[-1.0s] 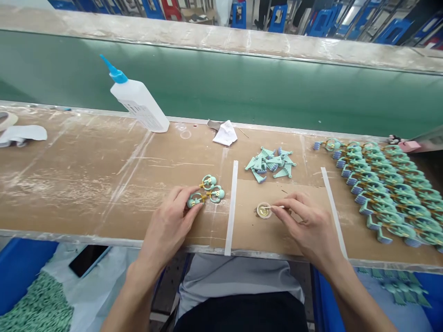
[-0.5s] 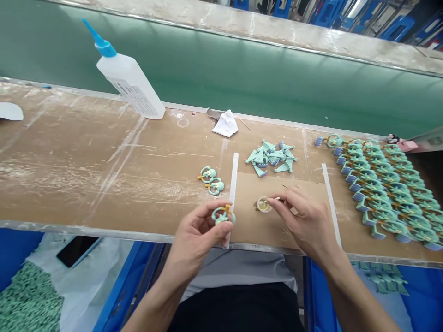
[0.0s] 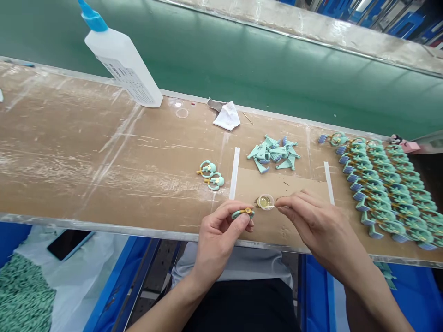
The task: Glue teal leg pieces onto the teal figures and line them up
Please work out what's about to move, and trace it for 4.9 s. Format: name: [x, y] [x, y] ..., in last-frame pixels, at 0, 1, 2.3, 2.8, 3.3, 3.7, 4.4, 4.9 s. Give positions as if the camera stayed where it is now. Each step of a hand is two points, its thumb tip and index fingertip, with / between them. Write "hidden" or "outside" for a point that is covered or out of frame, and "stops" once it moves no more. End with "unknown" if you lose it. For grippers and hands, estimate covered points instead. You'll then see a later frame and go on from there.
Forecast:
teal ring figure with orange stem: [242, 214] [252, 219] stops
white cotton swab: [273, 205] [283, 213] [283, 213] [284, 216] [286, 216] [286, 216] [273, 193] [273, 193]
left hand: [250, 214]/[254, 212] [264, 220]/[267, 217] [265, 219]/[267, 220] [266, 221]/[269, 220] [265, 221]/[269, 220] [266, 223]/[269, 222] [263, 222]/[267, 221] [262, 220]/[265, 220]
right hand: [283, 208]/[276, 213] [287, 208]/[285, 217] [286, 210]/[283, 219] [289, 214]/[286, 226] [291, 213]/[288, 223] [288, 212]/[286, 221] [296, 181]/[293, 186] [286, 165]/[279, 169]

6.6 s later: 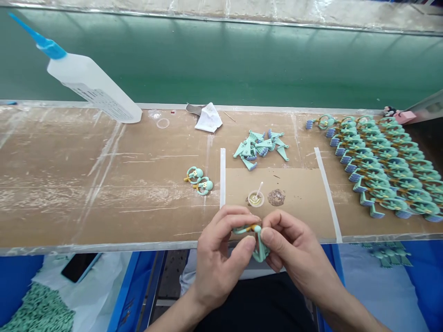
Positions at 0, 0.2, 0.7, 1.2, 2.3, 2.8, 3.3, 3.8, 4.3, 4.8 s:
teal ring figure with orange stem: [244, 229] [245, 223] [242, 242] [309, 171] [323, 132] stops
teal ring figure with orange stem: [204, 186] [204, 186] [204, 186] [204, 186] [212, 197] [201, 201] [224, 211] [239, 217] stops
white cotton swab: [259, 190] [259, 190] [259, 190] [259, 190] [259, 192] [265, 195] [261, 202] [274, 204] [264, 207] [269, 206]
teal leg piece with blue foot: [260, 245] [248, 250] [219, 258] [294, 179] [307, 134] stops
left hand: [256, 234]/[261, 227] [247, 227]/[251, 227] [227, 227]/[250, 215] [228, 215]/[222, 181] [208, 201]/[216, 187] [216, 200]/[200, 195] [229, 208]/[231, 207] [249, 215]/[252, 214] stops
right hand: [259, 229]/[264, 241] [260, 242]/[256, 244] [259, 252]/[251, 241] [307, 170]/[304, 173] [259, 189]/[259, 196] [266, 193]/[267, 202] [271, 201]/[264, 208] [279, 201]/[277, 205] [268, 205]/[267, 216] [274, 205]/[272, 211]

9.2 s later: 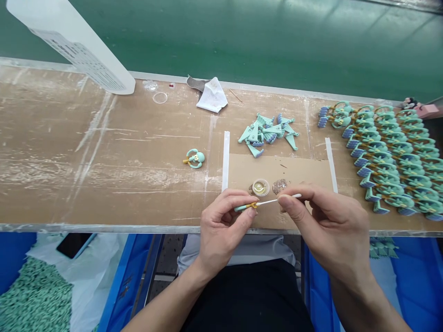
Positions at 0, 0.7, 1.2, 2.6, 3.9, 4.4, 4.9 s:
teal ring figure with orange stem: [245, 207] [245, 203] [242, 207] [249, 213] [242, 218] [268, 221] [349, 132]
white cotton swab: [278, 200] [260, 178] stops
teal leg piece with blue foot: [291, 140] [291, 140] [302, 148] [268, 224] [252, 248] [246, 246] [327, 139]
left hand: [257, 208]/[260, 205] [250, 203]/[255, 204] [251, 205]/[256, 205] [259, 213]/[262, 206] [257, 219]/[256, 221] [245, 211]/[256, 191] [200, 197]/[220, 176]
right hand: [281, 199]/[281, 207] [303, 146]/[302, 144] [310, 154]/[300, 154] [266, 211]/[267, 221] [254, 233]/[256, 238] [265, 224]/[257, 221] [343, 139]/[338, 138]

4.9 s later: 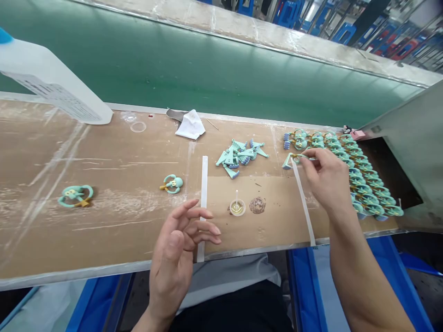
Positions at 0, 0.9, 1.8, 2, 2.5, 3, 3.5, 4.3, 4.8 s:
teal ring figure with orange stem: [172, 184] [171, 183] [195, 222] [207, 224] [212, 225] [221, 229] stops
white cotton swab: [237, 199] [237, 199] [243, 206] [248, 207] [245, 213] [258, 211] [248, 218] stops
teal leg piece with blue foot: [288, 162] [288, 153] [283, 156] stops
left hand: [176, 226]/[198, 201] [175, 184]/[172, 168] [199, 221]/[199, 210] [209, 220]/[212, 216] [217, 222]/[219, 221] [230, 227]/[232, 227] stops
right hand: [302, 160]/[299, 160] [310, 146]/[306, 145] [243, 206]/[245, 212] [246, 206]/[248, 213] [253, 213]/[244, 220] [260, 209]/[258, 210] [249, 216]/[247, 223] [247, 218]/[248, 219] [247, 216]/[247, 226]

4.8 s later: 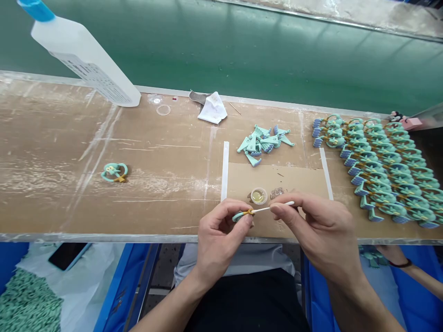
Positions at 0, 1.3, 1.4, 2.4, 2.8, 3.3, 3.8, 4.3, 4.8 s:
teal ring figure with orange stem: [242, 215] [242, 216] [242, 217] [243, 218] [244, 218] [239, 212] [210, 153] [184, 99] [227, 215]
white cotton swab: [273, 207] [272, 211] [273, 211] [272, 211] [270, 193] [261, 188] stops
teal leg piece with blue foot: [287, 140] [287, 140] [287, 140] [287, 140] [287, 140] [287, 140] [285, 139] [296, 176] [289, 173]
left hand: [253, 214]/[254, 216] [252, 216]/[254, 218] [252, 216]/[254, 218] [253, 218]/[255, 218] [252, 220]/[255, 219] [245, 212]/[247, 211] [210, 114]/[211, 118] [196, 104]/[198, 107] [232, 215]/[234, 211]
right hand: [272, 204]/[271, 214] [271, 207]/[269, 220] [272, 208]/[270, 220] [273, 207]/[272, 219] [269, 190]/[272, 202] [289, 151]/[285, 136] [290, 145]/[284, 146] [302, 173]/[290, 175] [287, 176]/[284, 170]

